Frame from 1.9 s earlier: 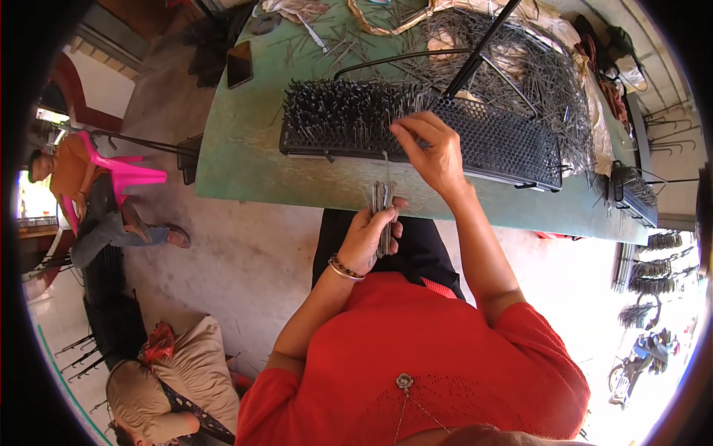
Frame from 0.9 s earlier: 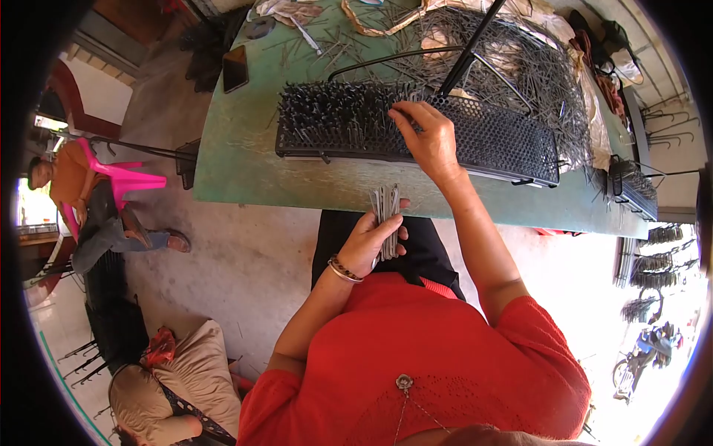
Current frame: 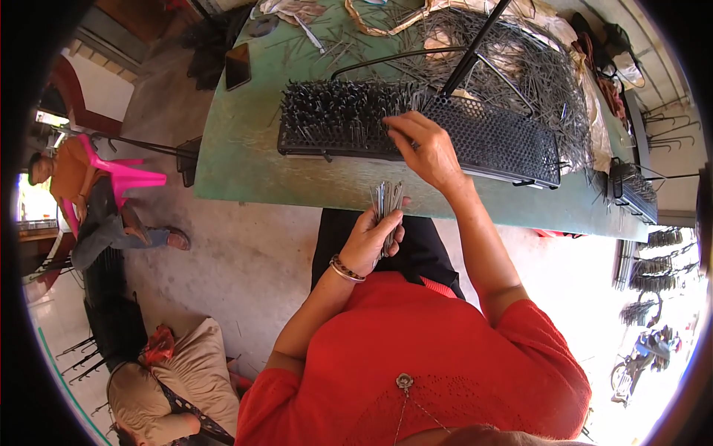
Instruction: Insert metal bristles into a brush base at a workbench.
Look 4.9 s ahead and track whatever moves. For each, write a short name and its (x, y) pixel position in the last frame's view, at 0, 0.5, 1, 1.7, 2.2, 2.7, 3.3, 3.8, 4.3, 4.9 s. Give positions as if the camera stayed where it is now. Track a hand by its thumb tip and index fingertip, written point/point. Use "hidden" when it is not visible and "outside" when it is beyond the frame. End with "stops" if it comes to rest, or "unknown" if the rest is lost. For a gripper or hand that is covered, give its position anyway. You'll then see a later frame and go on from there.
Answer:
left hand: (399, 213)/(407, 204) (395, 210)/(405, 202) (406, 218)/(407, 224) (406, 219)/(412, 208) (404, 216)/(412, 215) (403, 214)/(408, 211) (396, 212)/(406, 207) stops
right hand: (396, 133)/(394, 124) (392, 148)/(393, 139) (383, 187)/(380, 188) (438, 105)/(437, 99) (422, 105)/(426, 97) (409, 115)/(413, 107) (411, 123)/(417, 114) (399, 173)/(397, 175) (445, 107)/(443, 105) (427, 101)/(430, 94)

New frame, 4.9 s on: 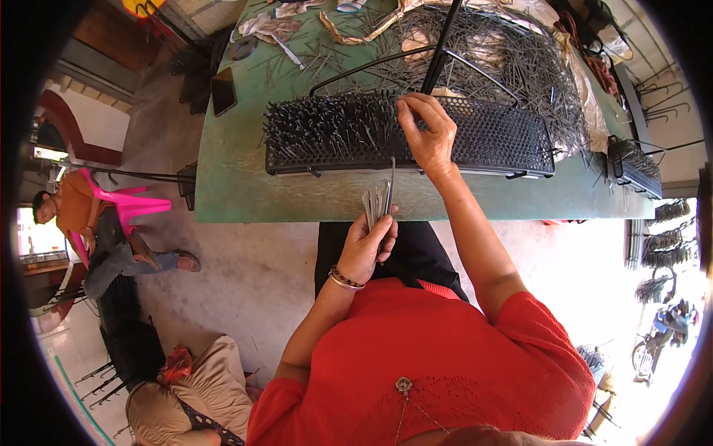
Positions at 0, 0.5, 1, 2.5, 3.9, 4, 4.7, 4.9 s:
pinch of metal bristles: hidden hidden hidden hidden (396, 139) (396, 139) (388, 122) hidden

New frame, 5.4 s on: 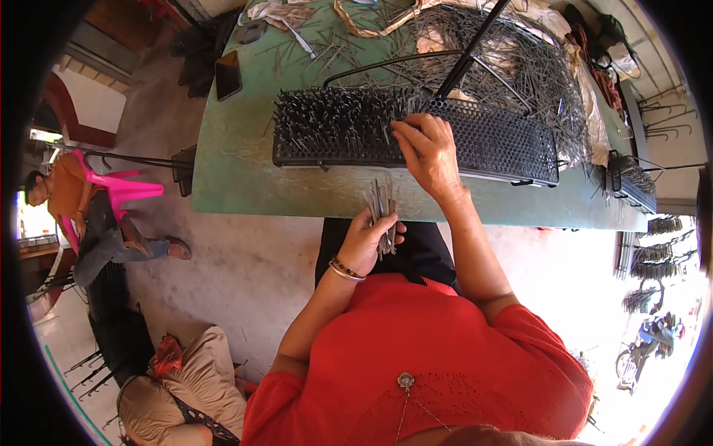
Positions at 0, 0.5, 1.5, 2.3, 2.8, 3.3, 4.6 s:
pinch of metal bristles: hidden hidden hidden hidden (375, 182) (386, 161) hidden
left hand: (394, 215)/(394, 213) (394, 216)/(395, 212) (380, 208)/(384, 202) (386, 211)/(391, 201) (380, 204)/(384, 194) (373, 202)/(381, 197) (381, 209)/(386, 204)
right hand: (403, 135)/(398, 124) (408, 135)/(397, 123) (391, 124)/(393, 118) (365, 134)/(366, 124) (375, 175)/(379, 169) (390, 130)/(388, 126) (376, 134)/(375, 125)

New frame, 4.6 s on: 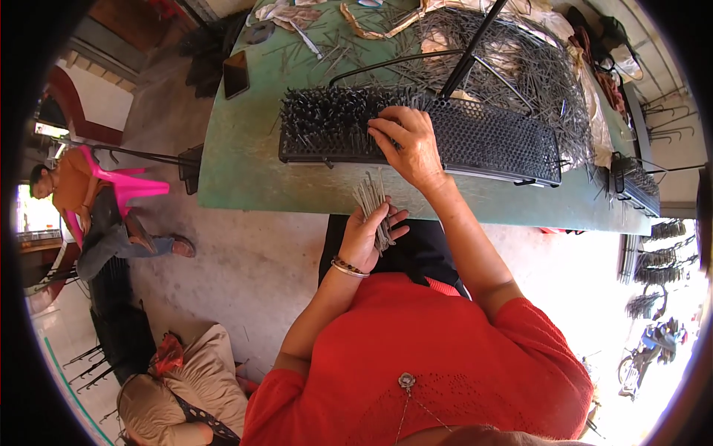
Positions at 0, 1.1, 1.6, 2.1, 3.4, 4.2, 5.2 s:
right hand: (379, 132)/(378, 123) (380, 161)/(382, 153) (396, 113)/(398, 104) (397, 117)/(398, 109) (384, 133)/(384, 122) (383, 140)/(387, 132) (393, 145)/(393, 151)

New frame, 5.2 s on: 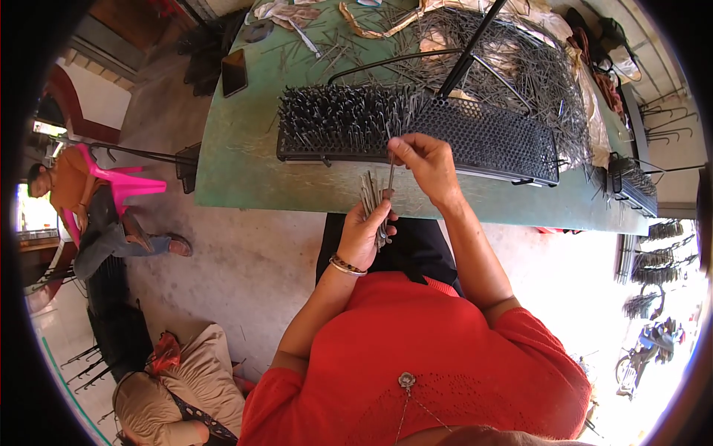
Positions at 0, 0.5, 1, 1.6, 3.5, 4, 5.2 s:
pinch of metal bristles: (391, 169) (391, 131) hidden hidden hidden hidden hidden
left hand: (385, 203)/(390, 198) (383, 206)/(387, 201) (383, 207)/(387, 200) (374, 200)/(377, 192) (383, 207)/(387, 198) stops
right hand: (392, 144)/(391, 149) (393, 115)/(393, 111) (377, 131)/(378, 123) (376, 163)/(383, 160) (390, 121)/(389, 113) (381, 134)/(379, 123) (380, 135)/(380, 127)

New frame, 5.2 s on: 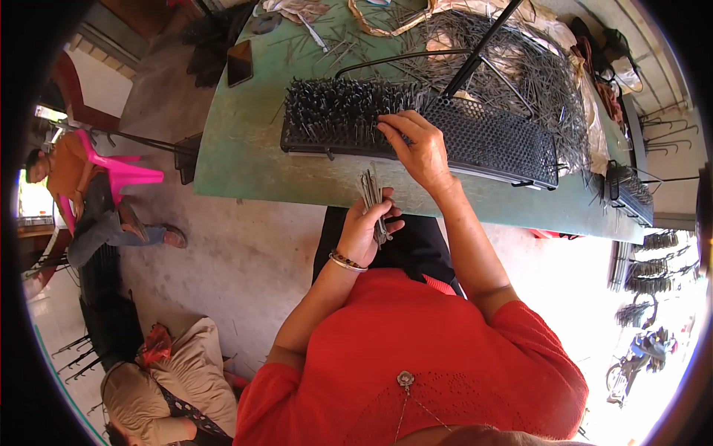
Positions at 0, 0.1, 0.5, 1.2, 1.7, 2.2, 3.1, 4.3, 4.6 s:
bundle of metal bristles: (374, 206) (375, 207) (375, 207) (376, 207) (376, 207) (380, 209) (380, 206) (392, 209) (390, 211)
left hand: (385, 203)/(390, 193) (386, 203)/(391, 194) (387, 203)/(392, 193) (388, 203)/(393, 194) (387, 204)/(392, 194) (389, 204)/(396, 195) (388, 196)/(395, 189) (404, 208)/(409, 199) (405, 209)/(408, 200)
right hand: (386, 129)/(386, 121) (386, 129)/(385, 121) (388, 124)/(385, 115) (387, 125)/(387, 116) (390, 125)/(392, 117) (396, 128)/(398, 119) (395, 171)/(396, 171) (409, 125)/(411, 118) (403, 132)/(407, 125)

